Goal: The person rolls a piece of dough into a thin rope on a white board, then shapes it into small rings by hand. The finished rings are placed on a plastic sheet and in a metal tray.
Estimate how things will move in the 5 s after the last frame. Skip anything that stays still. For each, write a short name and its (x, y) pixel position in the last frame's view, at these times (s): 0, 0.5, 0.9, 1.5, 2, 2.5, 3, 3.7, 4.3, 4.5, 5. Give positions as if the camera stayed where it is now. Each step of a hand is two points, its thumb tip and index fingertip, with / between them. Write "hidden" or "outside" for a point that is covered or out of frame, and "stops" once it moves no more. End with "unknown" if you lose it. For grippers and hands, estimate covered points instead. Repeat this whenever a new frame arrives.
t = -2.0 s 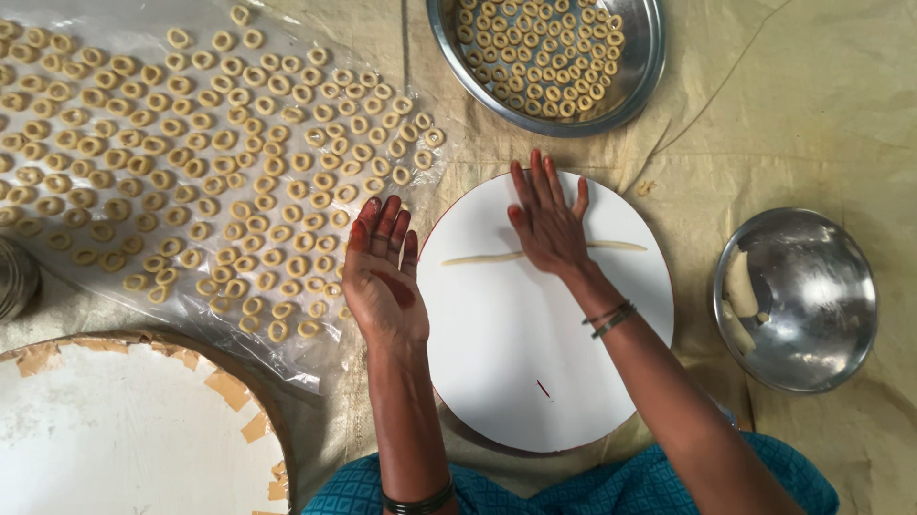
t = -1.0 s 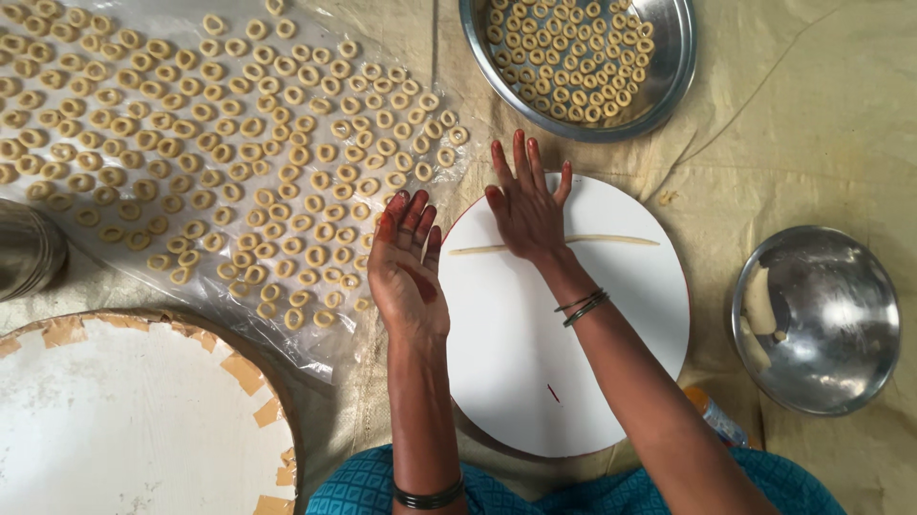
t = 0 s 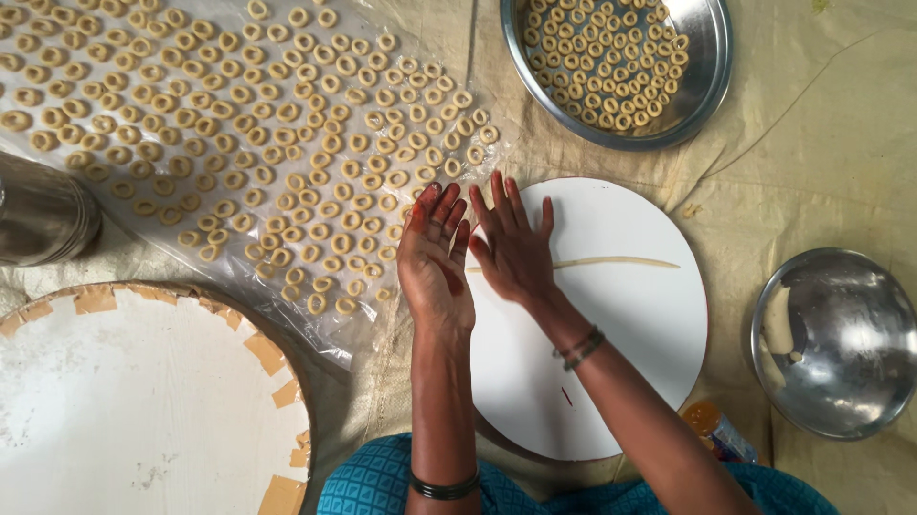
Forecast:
thin dough rope: (573, 263) (576, 276) (575, 268) (578, 266) (576, 263) (586, 266) (589, 259) (594, 264) (567, 251) (570, 276) (569, 253)
left hand: (418, 217)/(434, 189) (419, 220)/(436, 193) (415, 220)/(434, 194) (571, 272)/(560, 243) (565, 265)/(566, 262) (581, 268)/(583, 260) (581, 275)/(592, 252) (466, 193)/(455, 171) (403, 206)/(401, 184) stops
right hand: (467, 237)/(477, 187) (475, 243)/(484, 198) (662, 276)/(671, 252) (654, 278)/(657, 259) (659, 271)/(664, 263) (669, 270)/(670, 258) (682, 266)/(678, 255) (604, 271)/(608, 239) (460, 217)/(469, 168) (464, 273)/(469, 225) (459, 217)/(465, 171)

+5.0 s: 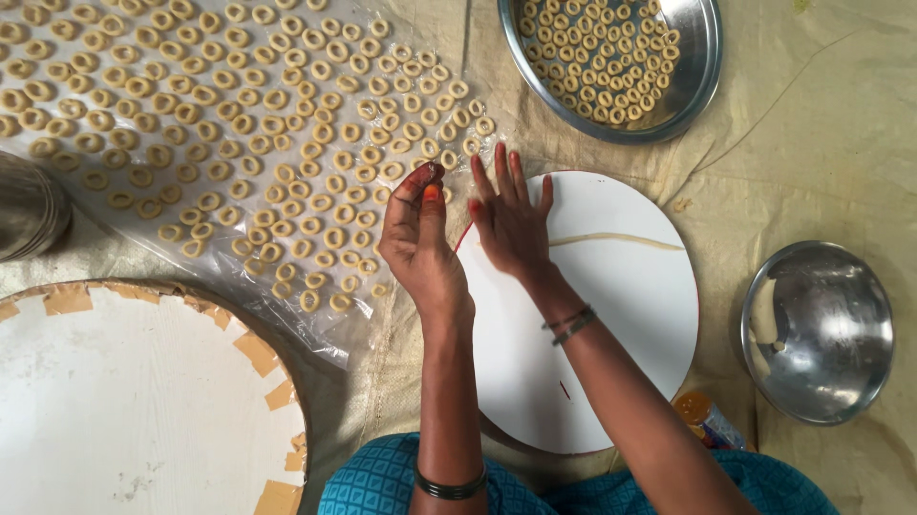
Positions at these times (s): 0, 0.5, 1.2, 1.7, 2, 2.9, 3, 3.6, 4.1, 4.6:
thin dough rope: (579, 239) (582, 259) (590, 261) (590, 263) (583, 254) (579, 246) (576, 245) (580, 242) (576, 239) (577, 227)
left hand: (434, 191)/(432, 168) (436, 190)/(435, 168) (441, 188)/(438, 168) (442, 184)/(442, 166) (440, 187)/(439, 167) (440, 183)/(440, 163) (441, 185)/(440, 165) (443, 182)/(443, 161) (451, 182)/(451, 162) (469, 182)/(466, 161)
right hand: (470, 205)/(476, 159) (474, 229)/(482, 184) (515, 238)/(522, 192) (568, 231)/(570, 190) (561, 203)/(566, 164) (490, 213)/(496, 166) (467, 221)/(470, 173) (466, 216)/(468, 167) (515, 219)/(520, 174) (614, 299)/(622, 272)

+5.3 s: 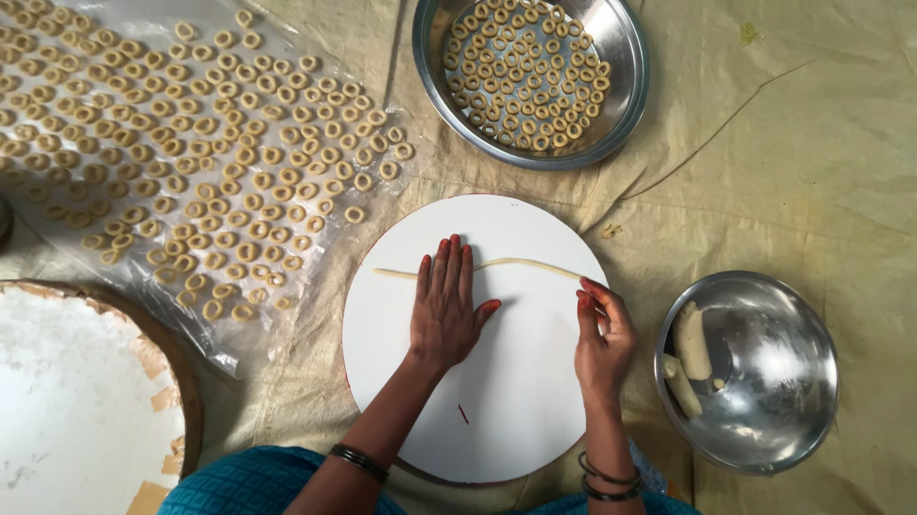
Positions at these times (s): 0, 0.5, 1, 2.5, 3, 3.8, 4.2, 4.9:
thin dough rope: (486, 265) (476, 278) (464, 274) (482, 276) (478, 294) (476, 290) (481, 292) (487, 275)
left hand: (498, 303)/(464, 249) (499, 339)/(470, 282) (537, 292)/(543, 278) (579, 300)/(560, 241) (584, 338)/(560, 281) (592, 333)/(571, 277) (598, 348)/(575, 289) (510, 306)/(473, 254)
right hand: (582, 300)/(584, 286) (625, 285)/(626, 272) (634, 283)/(635, 269) (635, 280)/(635, 267) (642, 279)/(639, 267) (640, 280)/(637, 268) (639, 279)/(637, 268) (630, 276)/(627, 267)

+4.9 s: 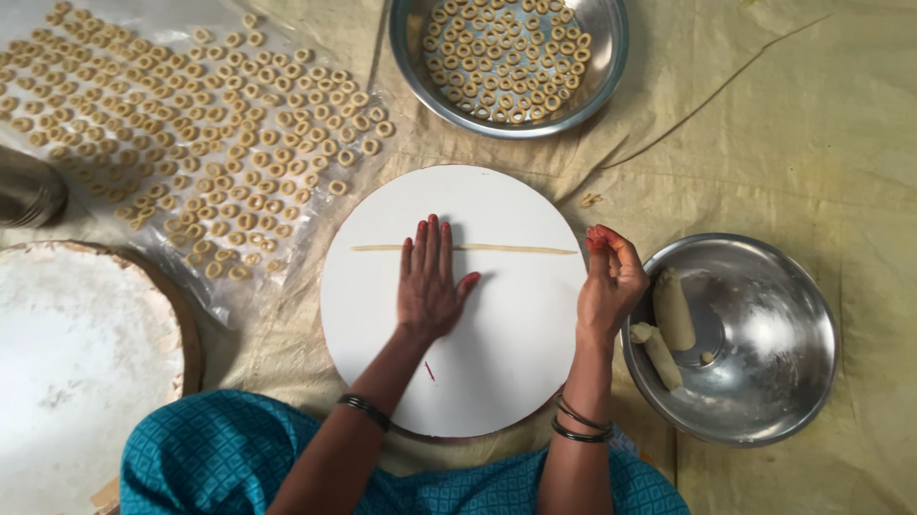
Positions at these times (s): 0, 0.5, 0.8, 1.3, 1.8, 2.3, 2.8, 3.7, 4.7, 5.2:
thin dough rope: (464, 248) (463, 251) (462, 243) (459, 268) (460, 262) (459, 249) (457, 271) (460, 264) (460, 248) (456, 259)
left hand: (480, 276)/(443, 225) (474, 280)/(437, 230) (473, 266)/(436, 214) (430, 290)/(392, 242) (428, 291)/(392, 237) (408, 259)/(372, 208) (413, 309)/(381, 253) (470, 307)/(440, 252) (426, 254)/(381, 210) (404, 282)/(364, 231)
right hand: (598, 240)/(596, 231) (588, 240)/(587, 232) (584, 238)/(584, 230) (582, 238)/(580, 228) (576, 241)/(574, 230) (573, 242)/(571, 230) (570, 241)/(568, 228) stops

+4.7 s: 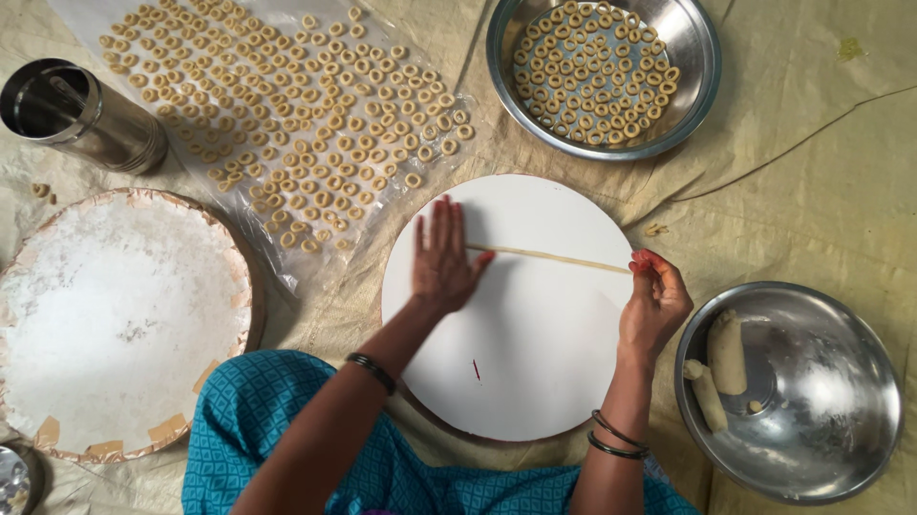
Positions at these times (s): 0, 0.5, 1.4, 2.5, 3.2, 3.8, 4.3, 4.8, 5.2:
thin dough rope: (527, 253) (523, 263) (529, 239) (520, 277) (516, 270) (551, 269) (547, 258) stops
left hand: (494, 254)/(458, 206) (469, 277)/(439, 223) (485, 253)/(459, 202) (479, 309)/(451, 254) (429, 255)/(434, 254) (476, 263)/(480, 260) (479, 261)/(489, 252) (482, 272)/(489, 270) (490, 238)/(502, 248)
right hand: (642, 266)/(642, 252) (639, 265)/(637, 253) (638, 267)/(636, 253) (633, 267)/(631, 255) (621, 263)/(619, 255) (483, 270)/(489, 244) (496, 258)/(499, 257) (507, 256)/(509, 256) (507, 261)/(505, 260)

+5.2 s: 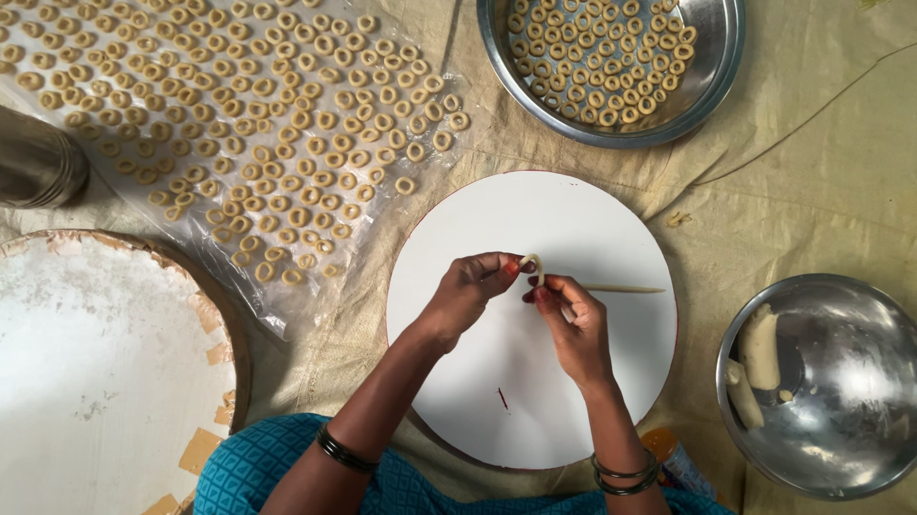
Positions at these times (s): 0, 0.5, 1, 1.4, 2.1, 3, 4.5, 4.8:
small dough ring: hidden hidden (538, 279) (523, 269) (499, 221) (486, 215) (471, 227) hidden
left hand: (517, 267)/(529, 275) (530, 285)/(538, 273) (523, 295)/(536, 279) (519, 281)/(521, 270) (492, 239)/(499, 220) (476, 219)/(487, 207) (461, 215)/(474, 217) (478, 231)/(476, 228)
right hand: (538, 291)/(530, 285) (534, 300)/(526, 296) (536, 302)/(528, 305) (544, 294)/(536, 290) stops

